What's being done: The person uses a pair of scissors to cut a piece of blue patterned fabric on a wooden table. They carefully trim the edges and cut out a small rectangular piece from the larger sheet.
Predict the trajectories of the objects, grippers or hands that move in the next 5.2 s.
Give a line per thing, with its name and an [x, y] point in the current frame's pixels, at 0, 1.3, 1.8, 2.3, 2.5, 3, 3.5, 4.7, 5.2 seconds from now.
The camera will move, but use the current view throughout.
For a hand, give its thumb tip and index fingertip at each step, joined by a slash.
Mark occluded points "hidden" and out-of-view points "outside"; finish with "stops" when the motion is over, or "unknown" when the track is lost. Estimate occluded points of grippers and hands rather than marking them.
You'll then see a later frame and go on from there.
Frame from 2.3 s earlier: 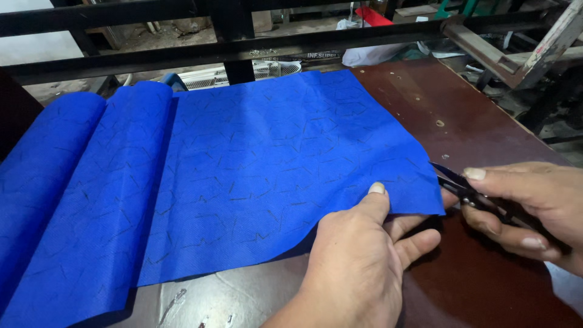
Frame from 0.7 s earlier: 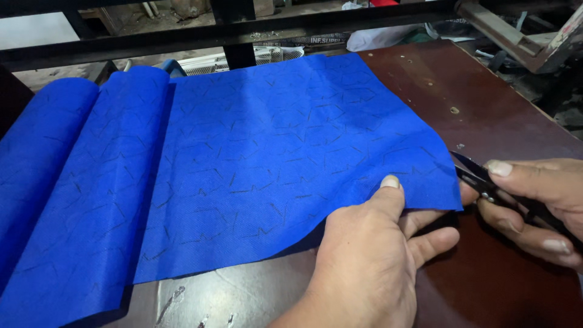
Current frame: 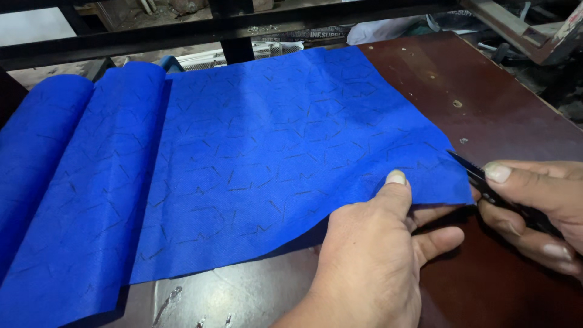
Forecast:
black thread-snip scissors: [506, 197] [507, 199] [502, 200] [506, 199] [503, 193] [492, 186] [492, 190] [487, 189] [485, 190]
left hand: [399, 171]/[441, 168] [403, 176]/[442, 174] [402, 176]/[436, 175] [401, 176]/[435, 179] [403, 176]/[435, 178] [406, 178]/[444, 182] [405, 178]/[443, 181] [405, 176]/[456, 187] [408, 179]/[453, 191]
right hand: [488, 169]/[469, 210] [488, 167]/[476, 207] [481, 166]/[510, 226] [484, 164]/[508, 229] [480, 159]/[505, 223] [470, 153]/[491, 215] [467, 158]/[489, 212] [460, 151]/[473, 203] [455, 155]/[468, 201]

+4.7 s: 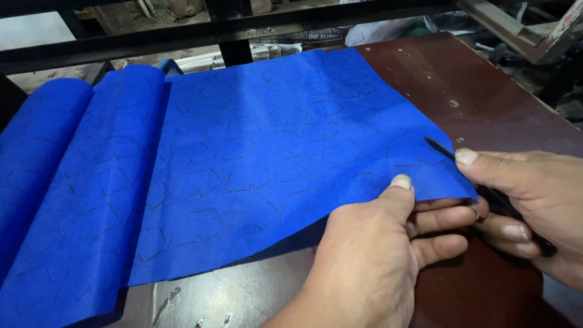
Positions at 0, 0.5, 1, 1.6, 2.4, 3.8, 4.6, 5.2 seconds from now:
blue patterned fabric sheet: [240, 163] [242, 163] [242, 165] [241, 164] [225, 173] stops
black thread-snip scissors: [485, 189] [482, 189] [484, 191] [512, 195] [479, 141] [481, 188] [489, 191] [505, 170]
left hand: [403, 176]/[454, 187] [406, 180]/[450, 191] [409, 182]/[453, 190] [409, 177]/[448, 185] [378, 172]/[367, 160] [395, 240]/[367, 188] [375, 209]/[356, 209] [428, 212]/[398, 233]
right hand: [458, 152]/[470, 203] [452, 156]/[466, 201] [453, 159]/[459, 199] [491, 143]/[478, 215] [454, 148]/[435, 156] [475, 162]/[435, 173] [461, 177]/[455, 186] [456, 168]/[465, 170]

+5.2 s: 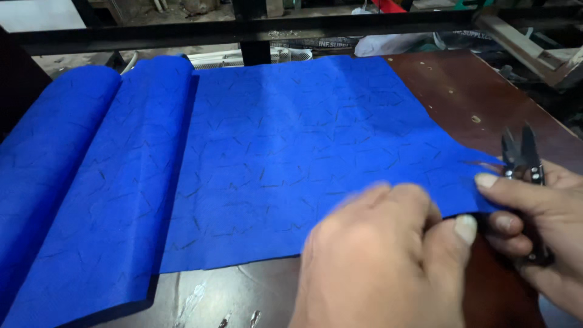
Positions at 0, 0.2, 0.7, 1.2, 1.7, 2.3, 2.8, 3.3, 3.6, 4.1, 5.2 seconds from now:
blue patterned fabric sheet: [251, 168] [254, 168] [250, 160] [253, 154] [260, 151] stops
black thread-snip scissors: [527, 187] [533, 164] [550, 159] [552, 232] [517, 246] [506, 228] [504, 229] [499, 226] [501, 222] [493, 224] [490, 216]
left hand: [460, 222]/[427, 240] [461, 192]/[446, 213] [399, 137]/[443, 158] [398, 157]/[423, 156] [403, 144]/[425, 153] [419, 152]/[437, 171] [422, 156]/[451, 183] [417, 154]/[439, 175] [421, 154]/[450, 179] [422, 158]/[449, 181] [421, 155]/[446, 182]
right hand: [476, 181]/[485, 184] [482, 160]/[492, 152] [509, 143]/[486, 146] [548, 203]/[486, 214] [504, 201]/[460, 222] [490, 184]/[459, 206] [488, 187]/[456, 206] [482, 185]/[452, 205] [483, 178]/[452, 198] [477, 182]/[450, 199] [473, 175]/[457, 203]

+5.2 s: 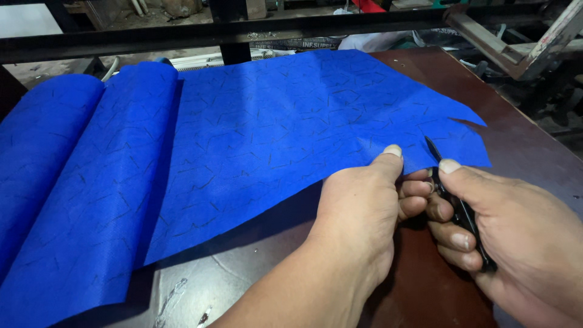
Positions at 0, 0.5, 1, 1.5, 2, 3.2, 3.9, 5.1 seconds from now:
black thread-snip scissors: [457, 202] [455, 204] [456, 203] [456, 202] [456, 202] [455, 196] [452, 196] [439, 175]
left hand: [394, 148]/[417, 172] [394, 150]/[417, 171] [394, 150]/[419, 176] [397, 150]/[422, 175] [400, 148]/[423, 176] [403, 150]/[424, 179] [400, 148]/[424, 176] [386, 131]/[407, 154]
right hand: [442, 165]/[429, 192] [443, 170]/[428, 191] [442, 167]/[434, 195] [443, 165]/[421, 189] [441, 167]/[420, 191] [441, 160]/[423, 186] [436, 157]/[425, 187] [428, 137]/[422, 166]

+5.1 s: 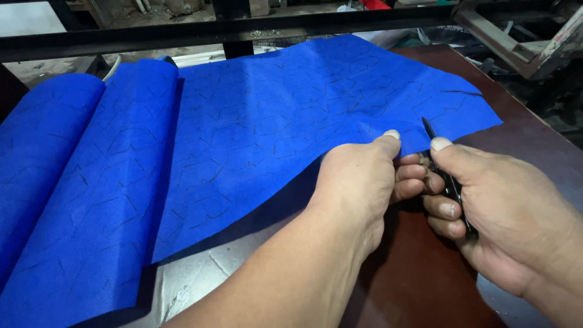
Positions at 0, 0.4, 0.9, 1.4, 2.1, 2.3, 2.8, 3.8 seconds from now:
right hand: [436, 139]/[430, 169] [434, 149]/[433, 178] [430, 149]/[422, 175] [427, 148]/[431, 177] [435, 147]/[427, 174] [436, 150]/[426, 175] [440, 150]/[431, 176] [426, 141]/[420, 176]

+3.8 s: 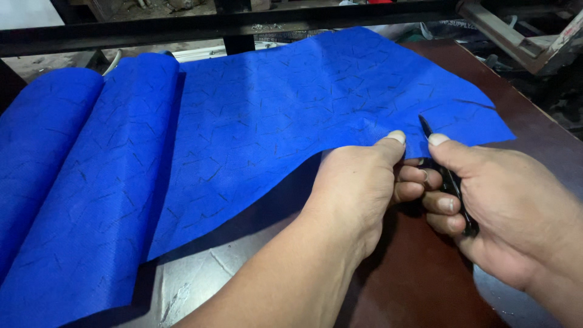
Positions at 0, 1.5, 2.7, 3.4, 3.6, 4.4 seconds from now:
black thread-snip scissors: [447, 176] [459, 188] [560, 134] [458, 176] [452, 172] [447, 169]
left hand: [402, 134]/[416, 161] [401, 134]/[417, 163] [399, 138]/[416, 162] [406, 137]/[422, 167] stops
right hand: [431, 137]/[425, 172] [443, 153]/[433, 182] [561, 105]/[532, 111] [442, 143]/[432, 169] [436, 138]/[426, 167] [429, 137]/[424, 156]

